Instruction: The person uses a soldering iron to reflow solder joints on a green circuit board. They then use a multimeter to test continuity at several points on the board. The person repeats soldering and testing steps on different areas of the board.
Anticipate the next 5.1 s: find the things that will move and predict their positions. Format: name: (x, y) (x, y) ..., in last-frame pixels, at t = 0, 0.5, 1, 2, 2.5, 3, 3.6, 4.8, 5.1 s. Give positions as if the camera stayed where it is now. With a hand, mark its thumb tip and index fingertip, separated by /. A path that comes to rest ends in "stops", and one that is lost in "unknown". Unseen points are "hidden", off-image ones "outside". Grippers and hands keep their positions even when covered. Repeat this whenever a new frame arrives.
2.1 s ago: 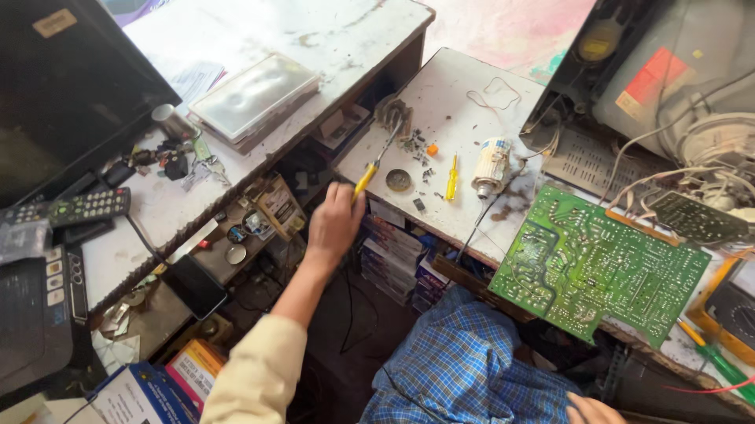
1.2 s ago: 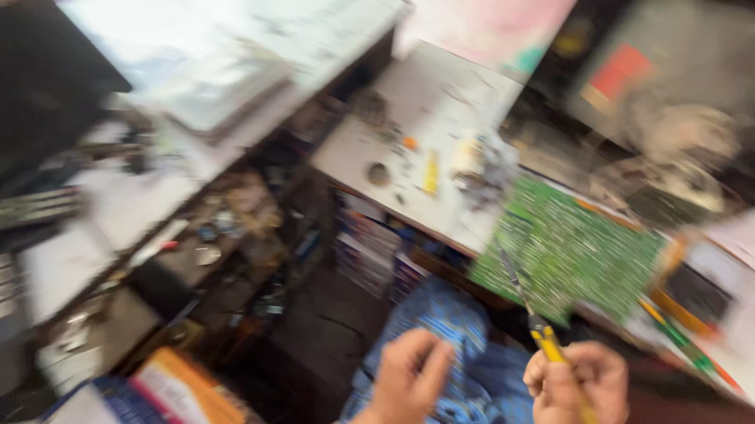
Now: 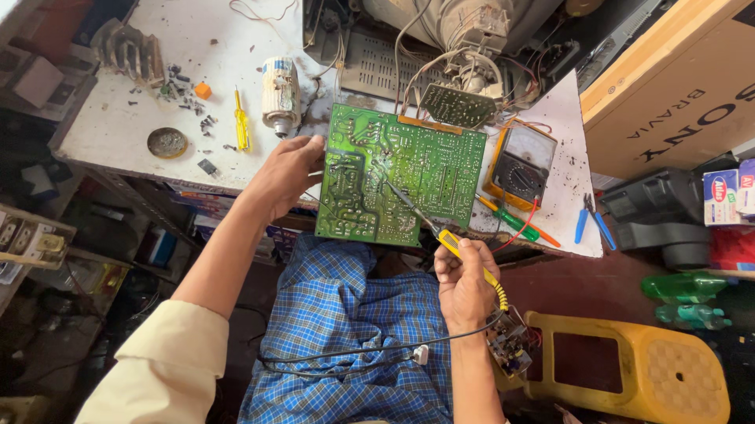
yellow-handled soldering iron: (448, 240) (440, 241) (432, 245) (492, 274) (477, 254) (210, 124) (124, 95) (398, 236) (399, 237)
large green circuit board: (399, 175) (396, 173) (392, 175) (385, 177) (390, 169) (364, 153) (319, 144) (354, 164) (355, 164)
left hand: (321, 138)/(336, 145) (324, 137)/(340, 140) (316, 141)/(332, 144) (307, 139)/(322, 146) (323, 128)/(335, 139) (294, 123)/(298, 123) (251, 82)/(182, 53) (275, 126)/(288, 131) (275, 126)/(289, 130)
right hand: (466, 241)/(456, 244) (459, 241)/(444, 251) (450, 247)/(441, 255) (508, 283)/(494, 282) (506, 265)/(487, 247) (212, 121)/(224, 118) (102, 84)/(140, 101) (414, 238)/(406, 249) (416, 238)/(407, 248)

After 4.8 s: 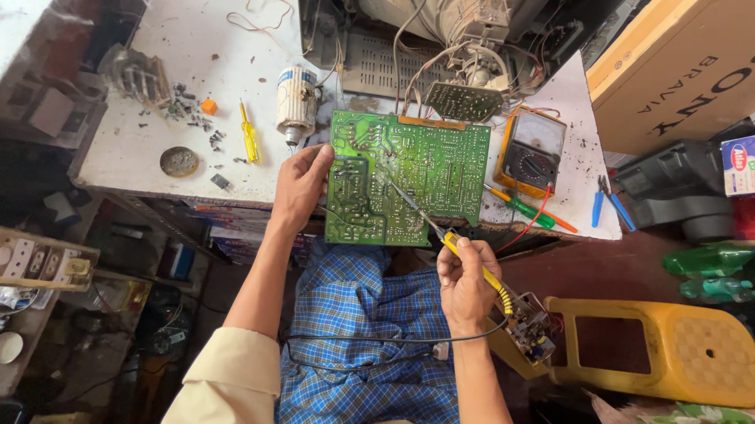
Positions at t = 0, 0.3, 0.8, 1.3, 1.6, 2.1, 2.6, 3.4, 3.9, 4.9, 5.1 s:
yellow-handled soldering iron: (451, 240) (450, 240) (462, 254) (509, 271) (466, 247) (457, 246) (451, 250) (495, 264) (459, 246) (454, 255) (511, 273)
left hand: (330, 149)/(337, 150) (331, 148)/(338, 149) (333, 153)/(343, 152) (339, 153)/(350, 152) (341, 153)/(352, 153) (338, 153)/(350, 152) (339, 157)/(348, 151) stops
right hand: (466, 241)/(459, 251) (467, 240)/(459, 250) (477, 260)/(470, 268) (525, 274)/(516, 277) (480, 248)/(475, 260) (474, 245)/(467, 260) (465, 249)/(461, 263) (513, 269)/(508, 275) (475, 246)/(468, 259) (467, 263)/(463, 269) (531, 272)/(515, 281)

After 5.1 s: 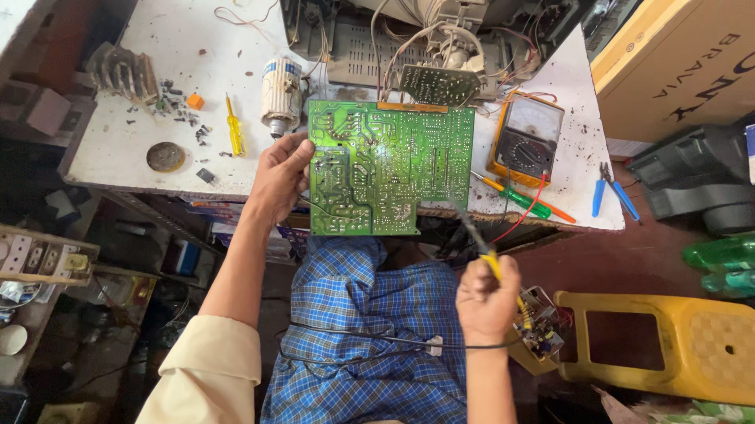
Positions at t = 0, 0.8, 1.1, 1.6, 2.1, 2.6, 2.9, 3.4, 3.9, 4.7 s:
yellow-handled soldering iron: (490, 259) (434, 226) (434, 225) (418, 224) (501, 256) (439, 216) (436, 213) (431, 212) (392, 212) (384, 203)
large green circuit board: (388, 166) (393, 161) (391, 159) (389, 153) (391, 155) (394, 150) (391, 147) (390, 143) (388, 143) (381, 145)
left hand: (309, 143)/(320, 136) (309, 135)/(323, 129) (308, 134)/(321, 126) (311, 134)/(320, 127) (308, 132)/(322, 124) (311, 126)/(324, 124) (307, 123)/(320, 121) (306, 119)/(316, 119) (303, 120)/(315, 121) (292, 122)/(305, 123)
right hand: (509, 258)/(494, 268) (452, 224)/(447, 236) (451, 224)/(446, 236) (431, 225)/(428, 238) (517, 252)/(503, 259) (457, 214)/(452, 222) (455, 211)/(449, 221) (448, 210)/(444, 225) (391, 217)/(402, 218) (385, 203)/(396, 207)

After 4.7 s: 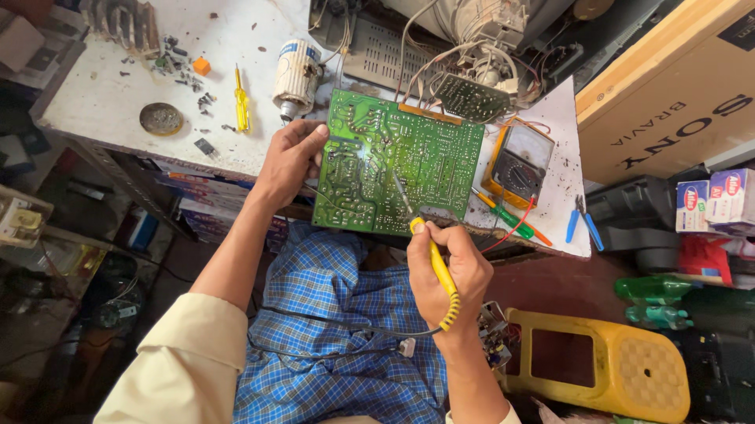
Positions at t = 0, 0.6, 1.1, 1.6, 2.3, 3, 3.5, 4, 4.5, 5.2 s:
yellow-handled soldering iron: (419, 226) (414, 224) (413, 220) (403, 215) (517, 284) (509, 334) (499, 319) (476, 292) (393, 276) (131, 99)
left hand: (325, 131)/(333, 132) (326, 130)/(334, 130) (325, 127)/(333, 129) (324, 129)/(332, 131) (323, 135)/(331, 133) (311, 205)/(309, 190) (151, 291)/(144, 280) (318, 320)/(321, 297) (253, 292)/(253, 275) (207, 299)/(199, 271)
right hand: (421, 226)/(429, 231) (415, 226)/(424, 230) (416, 221)/(423, 223) (398, 213)/(409, 223) (538, 285)/(522, 290) (552, 290)/(542, 298) (515, 297)/(513, 291) (494, 298)/(490, 302) (408, 276)/(406, 277) (121, 88)/(142, 104)

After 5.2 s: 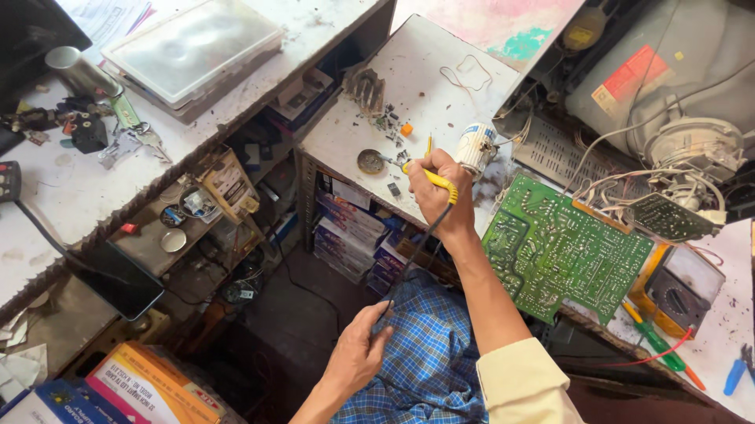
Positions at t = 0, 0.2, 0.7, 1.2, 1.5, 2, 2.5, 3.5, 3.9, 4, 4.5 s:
yellow-handled soldering iron: (412, 170) (403, 167) (534, 305) (573, 328) (575, 324) (602, 357) (654, 412) (597, 328) (590, 324) stops
left hand: (390, 328)/(390, 302) (383, 334)/(383, 310) (391, 339)/(399, 327) (450, 337)/(450, 314) (447, 338)/(449, 315) (437, 347)/(438, 324) (439, 318)/(440, 297) (421, 321)/(421, 301) (423, 322)/(424, 301) (422, 321)/(423, 301) (418, 322)/(418, 300)
right hand: (412, 162)/(414, 173) (404, 160)/(406, 172) (552, 311)/(544, 319) (581, 339)/(580, 336) (579, 332)/(580, 330) (614, 369)/(612, 374) (676, 418)/(651, 416) (607, 335)/(608, 331) (591, 329)/(598, 331) stops

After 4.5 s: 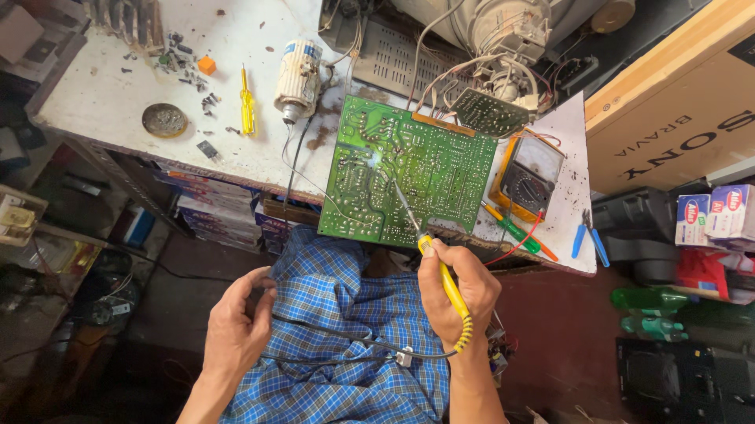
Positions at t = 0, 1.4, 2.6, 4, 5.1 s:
yellow-handled soldering iron: (426, 245) (417, 242) (437, 240) (421, 233) (423, 230)
right hand: (429, 250)/(435, 248) (417, 241)/(424, 248) (444, 247)/(447, 244) (425, 240)/(431, 238) (427, 235)/(433, 235)

